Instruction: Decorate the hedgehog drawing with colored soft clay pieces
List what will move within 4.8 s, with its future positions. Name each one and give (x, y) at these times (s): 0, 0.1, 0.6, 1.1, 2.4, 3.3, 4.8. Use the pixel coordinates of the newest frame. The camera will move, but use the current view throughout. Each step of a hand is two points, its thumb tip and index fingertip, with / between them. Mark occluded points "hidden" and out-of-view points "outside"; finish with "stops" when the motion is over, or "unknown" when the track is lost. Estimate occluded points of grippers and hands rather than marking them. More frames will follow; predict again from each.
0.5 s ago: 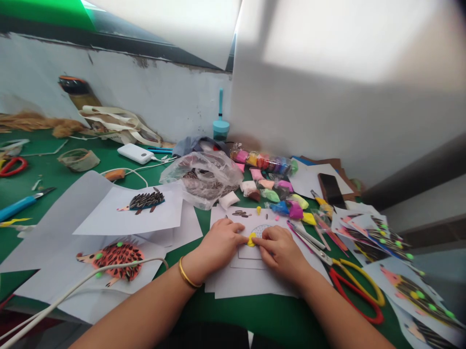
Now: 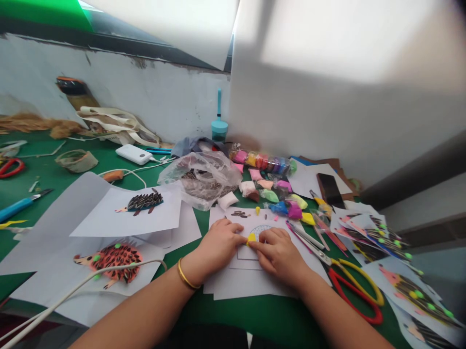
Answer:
right hand: (259, 249)/(249, 245) (259, 248)/(249, 242) (265, 240)/(255, 231) (265, 240)/(255, 230) (261, 241)/(251, 231) (261, 243)/(250, 235) (264, 239)/(254, 230)

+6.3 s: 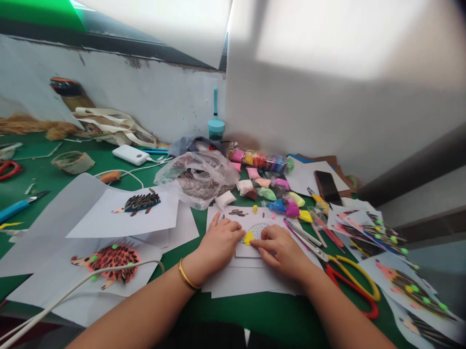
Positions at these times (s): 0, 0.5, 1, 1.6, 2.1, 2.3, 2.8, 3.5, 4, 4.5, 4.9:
right hand: (261, 248)/(250, 245) (263, 245)/(252, 242) (261, 243)/(250, 236) (257, 248)/(247, 243) (254, 251)/(243, 245) (255, 250)/(244, 244) (251, 251)/(241, 246) (253, 247)/(242, 239) (252, 249)/(242, 244) stops

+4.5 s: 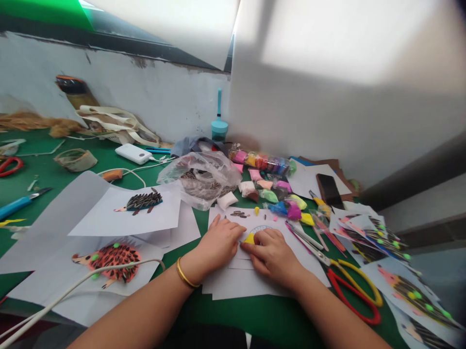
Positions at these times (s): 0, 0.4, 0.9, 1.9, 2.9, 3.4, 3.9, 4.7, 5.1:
left hand: (235, 242)/(247, 233) (235, 242)/(246, 232) (234, 243)/(246, 232) (244, 259)/(248, 229) stops
right hand: (252, 254)/(241, 247) (253, 253)/(243, 249) (258, 250)/(248, 247) (260, 255)/(248, 249) (261, 253)/(250, 248) (263, 254)/(251, 249) (262, 256)/(250, 249) stops

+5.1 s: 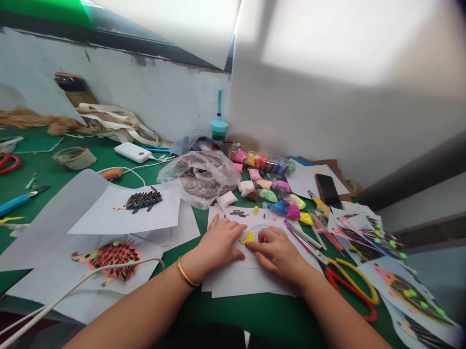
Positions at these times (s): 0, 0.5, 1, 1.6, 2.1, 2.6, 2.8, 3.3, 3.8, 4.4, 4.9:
left hand: (244, 259)/(248, 228) (244, 257)/(248, 228) (244, 256)/(248, 228) (244, 257)/(247, 233) (243, 257)/(248, 240) (248, 259)/(250, 237) (251, 260)/(250, 236) (253, 259)/(253, 231) (241, 260)/(245, 234) stops
right hand: (258, 253)/(247, 246) (255, 254)/(243, 247) (254, 252)/(243, 244) (259, 243)/(249, 234) (263, 238)/(252, 221) (263, 237)/(253, 221) (263, 237)/(253, 222) (263, 237)/(253, 222) (262, 240)/(251, 226) (253, 251)/(242, 244) (251, 250)/(240, 241)

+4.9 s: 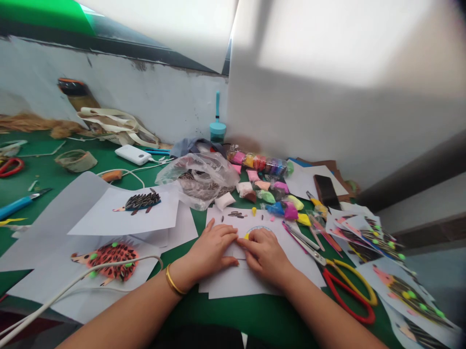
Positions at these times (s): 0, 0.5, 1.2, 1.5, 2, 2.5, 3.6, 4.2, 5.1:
left hand: (238, 263)/(241, 238) (237, 263)/(241, 235) (238, 263)/(242, 229) (238, 257)/(241, 229) (237, 257)/(241, 229) (237, 258)/(240, 229) (237, 257)/(241, 229) (237, 257)/(241, 229) (247, 245)/(241, 236)
right hand: (248, 251)/(238, 242) (248, 251)/(237, 242) (249, 250)/(239, 243) (249, 251)/(238, 243) (253, 247)/(241, 238) (251, 249)/(240, 243) (251, 256)/(240, 250) (247, 256)/(237, 249) (262, 240)/(258, 238)

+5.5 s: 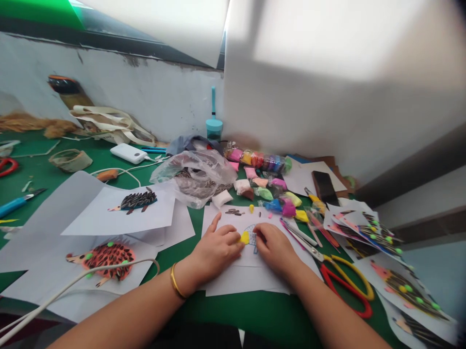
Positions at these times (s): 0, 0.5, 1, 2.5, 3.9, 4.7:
left hand: (242, 252)/(246, 249) (242, 255)/(246, 242) (245, 258)/(247, 245) (248, 262)/(251, 240) (253, 265)/(251, 231) (250, 257)/(248, 234)

